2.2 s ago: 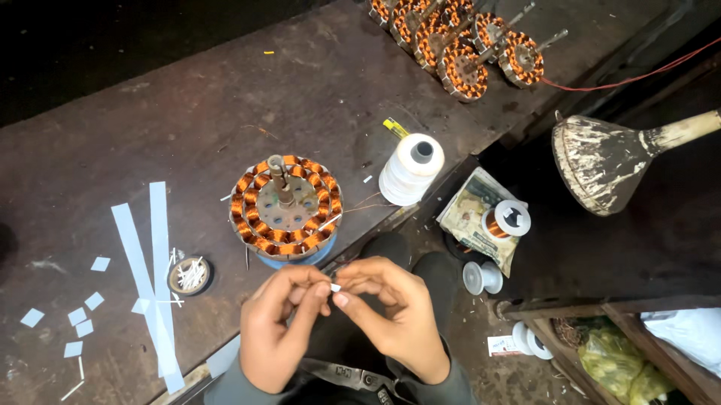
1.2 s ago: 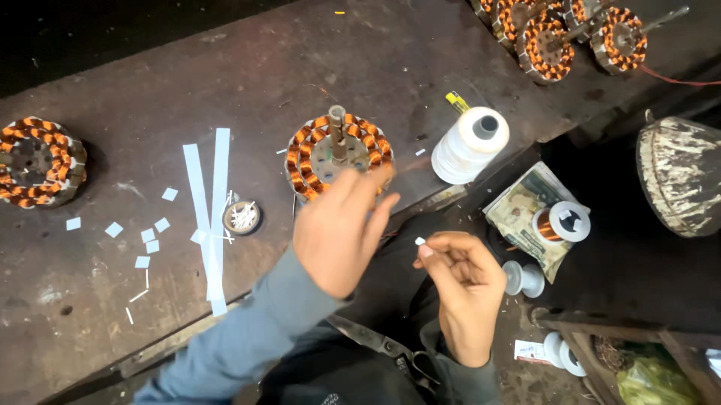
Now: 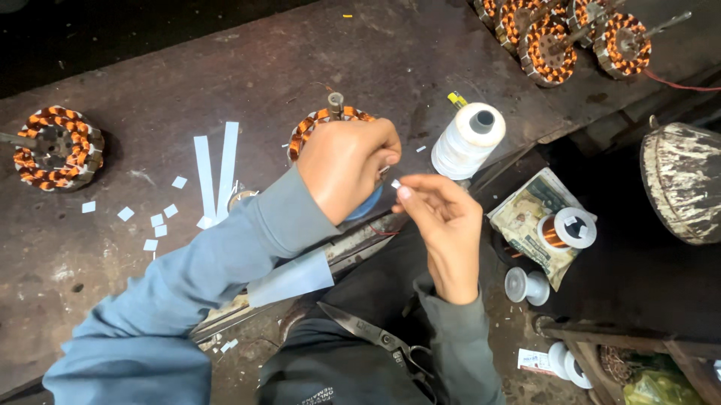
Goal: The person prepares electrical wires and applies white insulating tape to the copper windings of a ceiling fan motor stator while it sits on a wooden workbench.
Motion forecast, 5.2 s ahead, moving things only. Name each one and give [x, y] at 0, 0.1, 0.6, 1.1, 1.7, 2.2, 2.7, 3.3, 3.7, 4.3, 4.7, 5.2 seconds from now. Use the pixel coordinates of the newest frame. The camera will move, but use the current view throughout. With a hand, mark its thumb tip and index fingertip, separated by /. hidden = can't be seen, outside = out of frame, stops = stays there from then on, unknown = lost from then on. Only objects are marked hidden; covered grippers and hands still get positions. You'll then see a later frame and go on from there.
copper-wound fan stator with shaft: [335, 152] [335, 152] [340, 153] [346, 157] [348, 170] [347, 154] [344, 153] [352, 155] [357, 152] [358, 150] stops
small white insulation square: [395, 183] [389, 177] [387, 168] [378, 184] [384, 182] [389, 180] [377, 179] hidden hidden hidden hidden hidden
left hand: [395, 154]/[388, 152] [395, 156]/[389, 153] [385, 156]/[379, 151] [388, 161]/[385, 156] [385, 185]/[382, 181] [370, 205]/[360, 179] [363, 200]/[363, 179] [387, 180]/[387, 162] [389, 172]/[389, 166] [382, 182]/[385, 162] [379, 190]/[381, 162] [376, 191]/[380, 162]
right hand: [404, 193]/[403, 180] [398, 185]/[396, 173] [396, 172]/[393, 160] [375, 192]/[375, 173] [390, 199]/[390, 178] [398, 188]/[404, 165] [389, 183]/[394, 161] [399, 185]/[401, 158] [397, 182]/[411, 165] [398, 183]/[406, 168] [395, 183]/[403, 159] [394, 183]/[400, 161]

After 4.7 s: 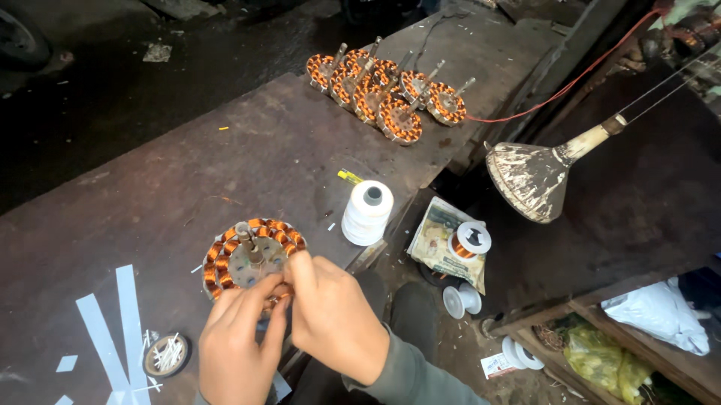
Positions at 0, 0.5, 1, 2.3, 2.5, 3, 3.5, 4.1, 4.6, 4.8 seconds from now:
copper-wound fan stator with shaft: [256, 263] [252, 264] [249, 264] [251, 265] [253, 265] [259, 262] [259, 278] [256, 282] [250, 279] [247, 282]
small white insulation square: hidden hidden [297, 281] [290, 283] hidden hidden hidden hidden hidden [282, 301]
left hand: [283, 303]/[277, 277] [281, 305]/[276, 278] [278, 305]/[263, 284] [285, 303]/[280, 278] [290, 296]/[290, 278] [292, 299]/[297, 282] [292, 301]/[290, 291] [287, 300]/[281, 293] [283, 301]/[268, 300] [278, 301]/[265, 301]
right hand: [295, 295]/[294, 275] [295, 295]/[292, 276] [301, 288]/[326, 284] [301, 291]/[316, 279] [304, 292]/[320, 280] [304, 292]/[321, 285] [301, 300]/[310, 287] [307, 317]/[303, 305] [296, 304]/[315, 289] [290, 302]/[316, 283]

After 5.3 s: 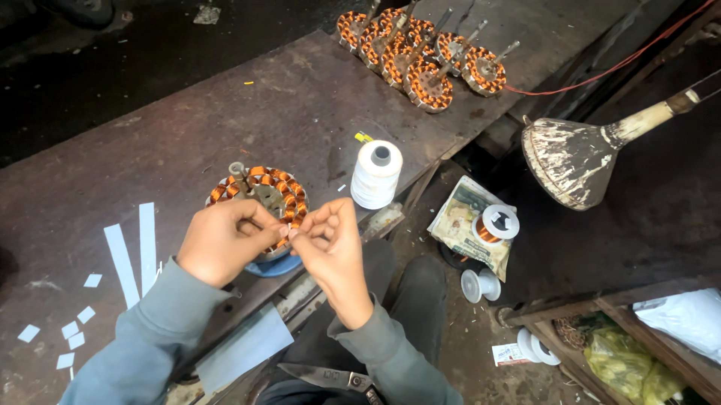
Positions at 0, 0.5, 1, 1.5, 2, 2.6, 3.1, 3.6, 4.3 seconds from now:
left hand: [280, 233]/[274, 231] [277, 233]/[274, 232] [277, 236]/[276, 232] [283, 231]/[277, 231] [283, 235]/[278, 233] [281, 234]/[276, 234] [279, 230]/[273, 226] [257, 245]/[248, 226] [258, 258]/[239, 230]
right hand: [289, 231]/[315, 218] [284, 230]/[314, 219] [286, 228]/[315, 219] [289, 234]/[308, 209] [287, 237]/[305, 203] [292, 233]/[307, 207] [297, 232]/[309, 205] [299, 250]/[295, 242] [309, 253]/[310, 236]

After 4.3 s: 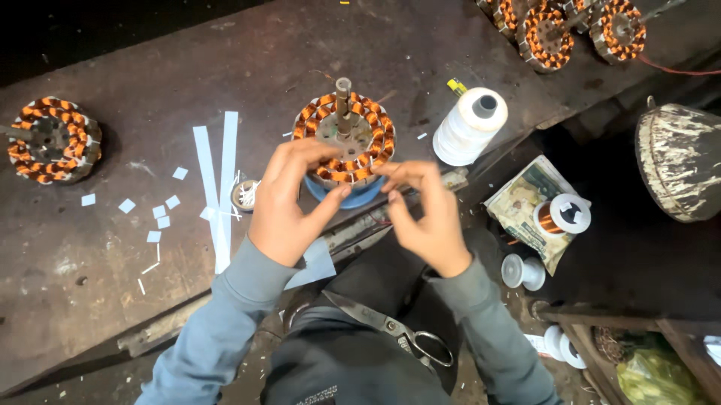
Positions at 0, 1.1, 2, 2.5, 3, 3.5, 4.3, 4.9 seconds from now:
small white insulation square: [153, 236] [153, 236] [153, 236] [156, 248] [217, 274] [315, 272] [354, 262] [383, 254]
left hand: [345, 185]/[331, 151] [349, 188]/[340, 169] [226, 276]/[217, 264] [174, 269]/[144, 251] [214, 294]/[200, 287] [305, 288]/[308, 267] [348, 258]/[345, 253] [367, 244]/[373, 245]
right hand: [393, 191]/[399, 174] [376, 165]/[398, 154] [421, 210]/[441, 200] [396, 234]/[402, 221] [366, 244]/[370, 233] [318, 299]/[313, 292] [362, 266]/[389, 256] [386, 261]/[396, 245]

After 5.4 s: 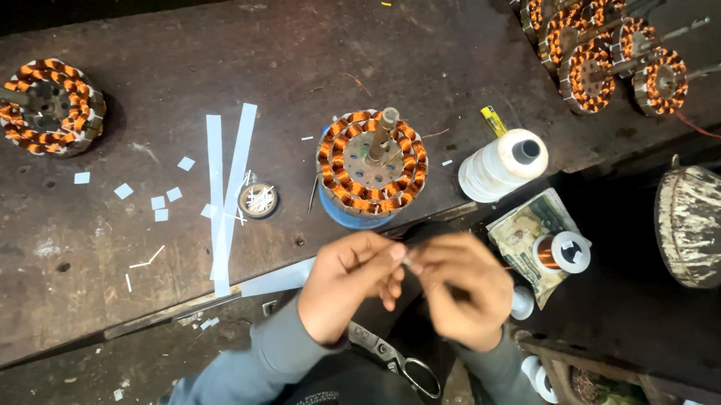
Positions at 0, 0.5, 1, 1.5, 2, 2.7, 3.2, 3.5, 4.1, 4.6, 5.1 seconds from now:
small white insulation square: [406, 260] [410, 223] [415, 181] [416, 188] [415, 190] hidden hidden hidden [393, 200] [399, 184] [405, 168]
left hand: [396, 251]/[405, 251] [391, 185]/[422, 157] [394, 183]/[410, 171] [405, 173]/[422, 160] [412, 174]/[432, 164] [417, 172]/[456, 141] [408, 171]/[443, 136] [408, 172]/[444, 138] [407, 174]/[437, 133] [411, 171]/[438, 136] [390, 189]/[392, 151]
right hand: [425, 255]/[437, 261] [413, 178]/[428, 163] [409, 180]/[423, 164] [414, 191]/[437, 181] [409, 197]/[436, 186] [399, 195]/[412, 165] [401, 192]/[420, 161] [410, 190]/[423, 156] [405, 199]/[405, 157] [408, 181]/[409, 154] [411, 174]/[423, 147]

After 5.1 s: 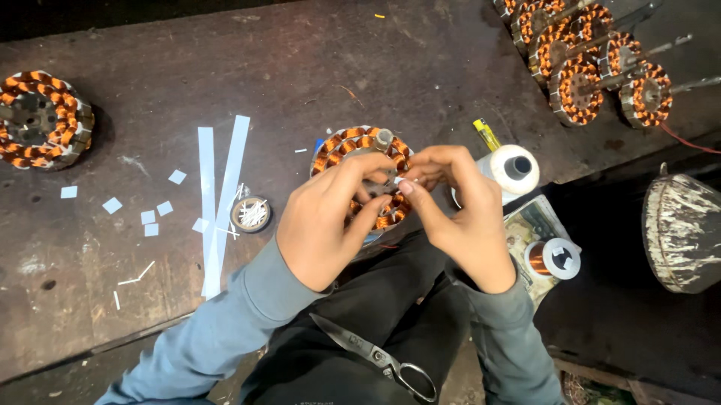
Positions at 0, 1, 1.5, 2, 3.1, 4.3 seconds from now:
small white insulation square: [399, 180] [447, 198] [483, 212] [462, 213] [463, 204] hidden
left hand: [384, 201]/[386, 163] [434, 208]/[442, 171] [468, 220]/[478, 203] [448, 207]/[459, 193] [447, 204]/[455, 195] [420, 203]/[446, 183]
right hand: [404, 187]/[416, 160] [537, 194]/[562, 194] [500, 202]/[515, 193] [462, 222]/[486, 207] [467, 213]/[483, 207] [403, 200]/[414, 197]

